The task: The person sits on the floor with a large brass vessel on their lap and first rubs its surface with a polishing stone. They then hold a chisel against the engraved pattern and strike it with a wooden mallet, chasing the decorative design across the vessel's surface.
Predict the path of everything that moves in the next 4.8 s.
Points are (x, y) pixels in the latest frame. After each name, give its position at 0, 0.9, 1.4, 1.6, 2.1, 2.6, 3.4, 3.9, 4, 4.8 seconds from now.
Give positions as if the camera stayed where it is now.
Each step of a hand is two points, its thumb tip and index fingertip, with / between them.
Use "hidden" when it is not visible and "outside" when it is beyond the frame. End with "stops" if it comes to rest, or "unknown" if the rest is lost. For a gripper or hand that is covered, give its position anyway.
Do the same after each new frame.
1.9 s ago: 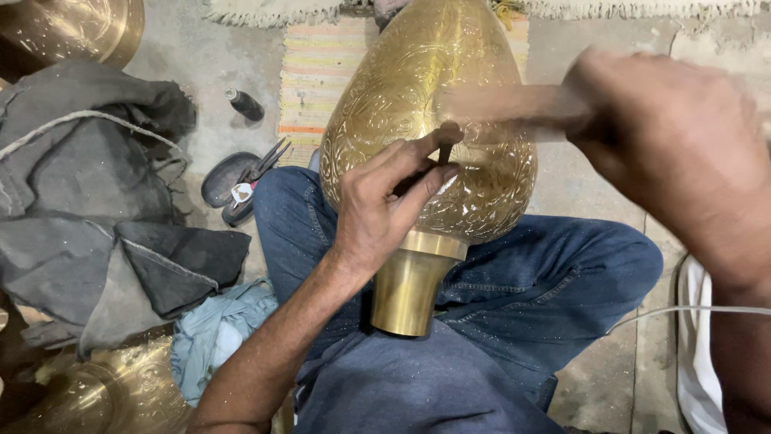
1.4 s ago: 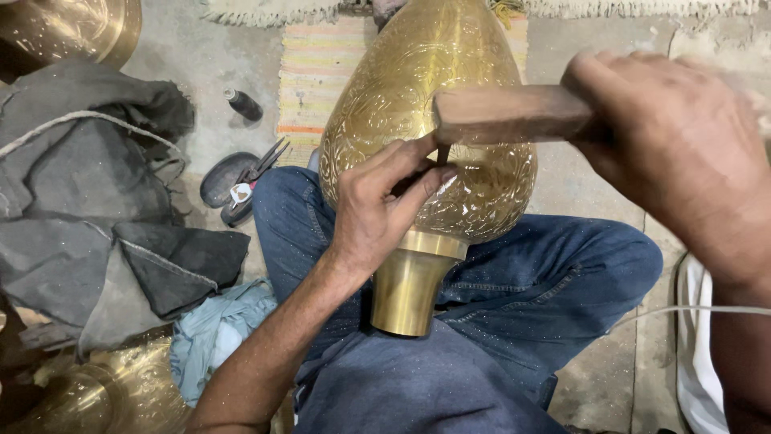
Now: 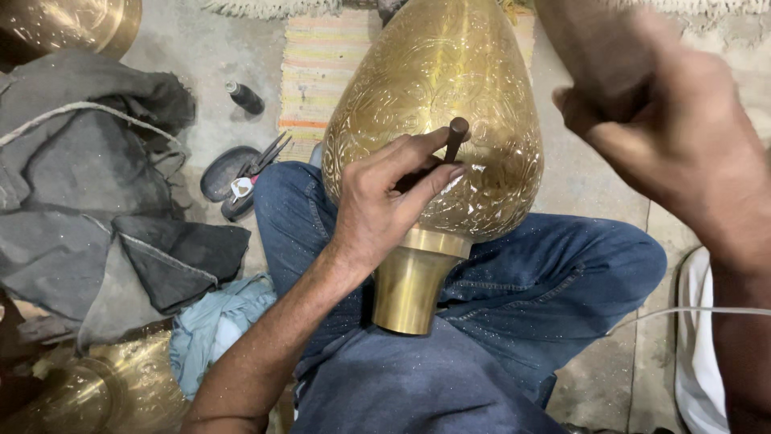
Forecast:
small metal chisel: (453, 146) (450, 154) (449, 151) (448, 157) (447, 158) (449, 156) (449, 163) (448, 163) (448, 157) (445, 166)
wooden stick mallet: (608, 60) (561, 108) (579, 83) (557, 116) (556, 117) (566, 112) (554, 124) (553, 120) (563, 96) (556, 123)
left hand: (452, 175)/(448, 138) (449, 179)/(444, 146) (447, 181)/(444, 151) (447, 182)/(445, 151) (447, 183)/(442, 152) (443, 184)/(442, 151) (447, 186)/(445, 158) (446, 185)/(445, 153) (442, 184)/(442, 150) (442, 186)/(440, 158)
right hand: (560, 119)/(594, 97) (571, 128)/(597, 93) (569, 119)/(599, 84) (561, 132)/(588, 98) (571, 125)/(589, 99) (550, 136)/(579, 100) (552, 135)/(576, 103) (559, 130)/(584, 97) (558, 129)/(586, 96) (560, 132)/(578, 105)

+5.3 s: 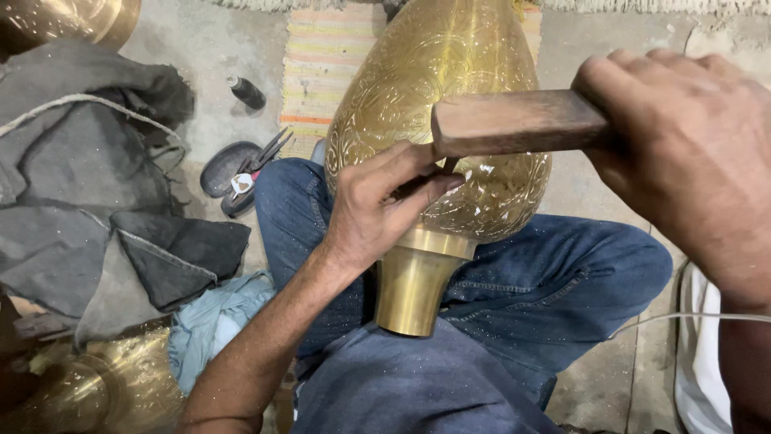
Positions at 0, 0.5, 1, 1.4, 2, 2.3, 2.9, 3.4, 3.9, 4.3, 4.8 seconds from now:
wooden stick mallet: (569, 119) (574, 107) (576, 99) (560, 125) (605, 70) (560, 123) (584, 99) (594, 77) (574, 92) (594, 84) (658, 74)
right hand: (587, 130)/(604, 97) (578, 133)/(599, 96) (578, 124)/(602, 93) (576, 121)/(588, 95) (564, 118)/(588, 87) (562, 125)/(578, 104) (566, 114)/(583, 81) (559, 128)/(582, 86) (568, 119)/(588, 79) (579, 115)/(589, 77) (559, 106)/(582, 94)

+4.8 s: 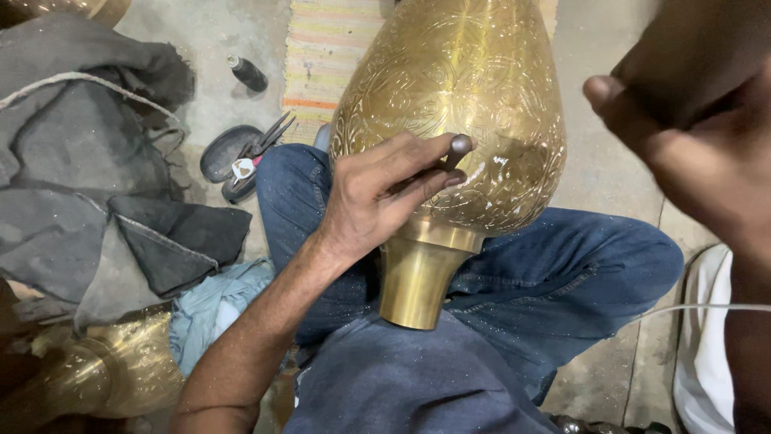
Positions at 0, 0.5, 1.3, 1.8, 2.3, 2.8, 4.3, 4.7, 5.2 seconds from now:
small metal chisel: (454, 156) (455, 161) (446, 126) (449, 122) (450, 125) (456, 119) (459, 118) (459, 123) (460, 130)
wooden stick mallet: (693, 60) (648, 65) (600, 102) (585, 52) (590, 23) outside (584, 5) (580, 46) (575, 48)
left hand: (444, 179)/(448, 141) (442, 183)/(445, 147) (457, 149)/(448, 107) (463, 144)/(443, 109) (462, 149)/(450, 127) (469, 145)/(456, 114) (469, 148)/(458, 118) (471, 150)/(459, 113) (468, 152)/(461, 123)
right hand: (581, 94)/(606, 81) (596, 123)/(620, 72) (590, 111)/(609, 85) (583, 73)/(582, 20) (598, 47)/outside (586, 39)/outside (585, 49)/outside (594, 55)/(615, 13) (597, 65)/(617, 27)

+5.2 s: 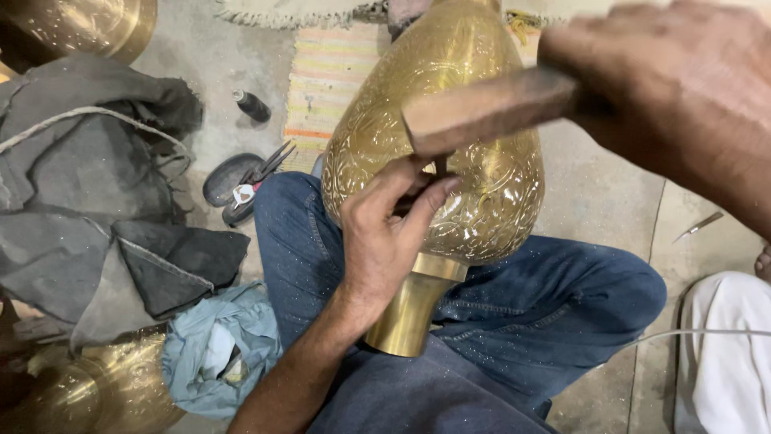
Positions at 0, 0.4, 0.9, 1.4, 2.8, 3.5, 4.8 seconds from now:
wooden stick mallet: (545, 94) (540, 61) (556, 47) (544, 92) (543, 102) (543, 95) (551, 76)
right hand: (565, 110)/(580, 78) (538, 104)/(558, 55) (558, 99)/(563, 63) (559, 100)/(579, 70) (554, 106)/(564, 87) (563, 114)/(565, 84) (561, 126)/(571, 83)

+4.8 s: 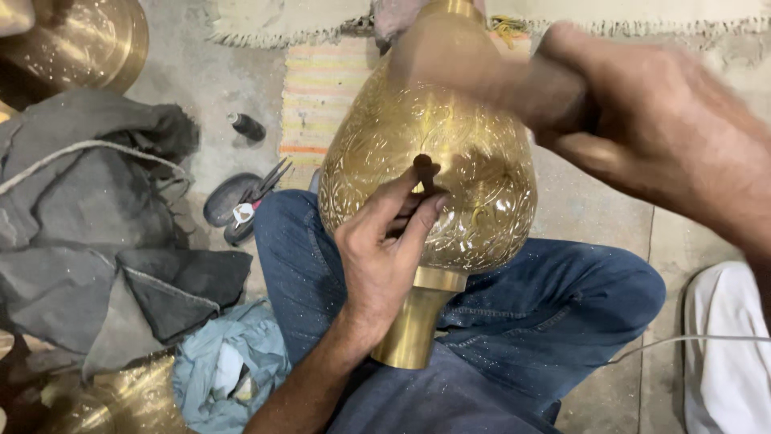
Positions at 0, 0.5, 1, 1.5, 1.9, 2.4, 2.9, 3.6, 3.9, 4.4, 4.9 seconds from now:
small metal chisel: (428, 182) (310, 144) (315, 139) (340, 147) (412, 177) (415, 178) (442, 154) (442, 156) (440, 153) (442, 152) (443, 159)
wooden stick mallet: (536, 90) (565, 178) (561, 202) (555, 194) (528, 103) (512, 77) (518, 122) (553, 38) (553, 36) (535, 62) (529, 95)
left hand: (435, 205)/(425, 184) (326, 141)/(315, 117) (321, 134)/(320, 114) (367, 152)/(350, 123) (426, 194)/(408, 166) (427, 197)/(407, 162) (452, 176)/(437, 140) (453, 178)/(437, 144) (450, 177)/(436, 140) (452, 177)/(439, 143) (450, 180)/(437, 149)
right hand: (549, 138)/(556, 97) (527, 180)/(541, 161) (536, 185)/(535, 187) (523, 191)/(536, 173) (526, 130)/(538, 81) (511, 77)/(522, 38) (517, 134)/(514, 104) (549, 84)/(555, 51) (558, 80)/(553, 32) (543, 99)/(544, 39) (548, 103)/(547, 60)

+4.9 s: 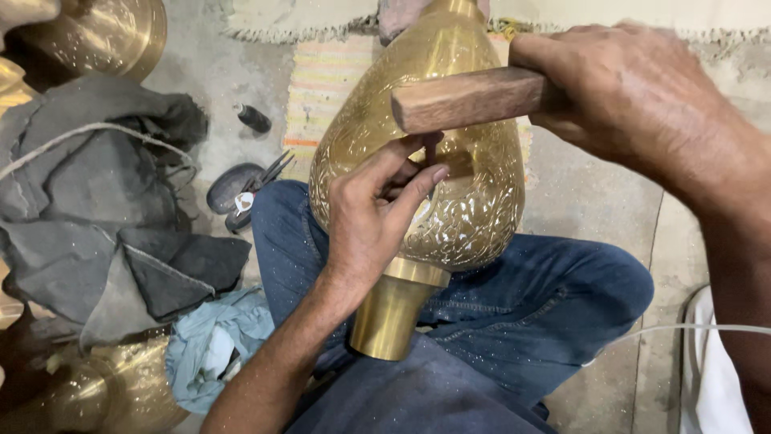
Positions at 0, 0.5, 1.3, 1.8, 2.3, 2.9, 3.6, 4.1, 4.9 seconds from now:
small metal chisel: (430, 153) (430, 146) (430, 147) (432, 147) (431, 143) (436, 141) stops
wooden stick mallet: (518, 93) (525, 88) (521, 80) (595, 34) (549, 57) (549, 86) (606, 64) (563, 92) (603, 50)
left hand: (436, 174)/(424, 143) (439, 172)/(426, 139) (438, 172)/(426, 140) (438, 171)/(427, 132) (438, 171)/(427, 134) (442, 169)/(428, 130) stops
right hand: (537, 101)/(536, 58) (538, 101)/(544, 70) (533, 108)/(539, 68) (546, 63)/(574, 51) (546, 103)/(559, 69) (541, 114)/(560, 96) (542, 97)/(562, 67) (560, 126)/(576, 99) (550, 86)/(585, 76)

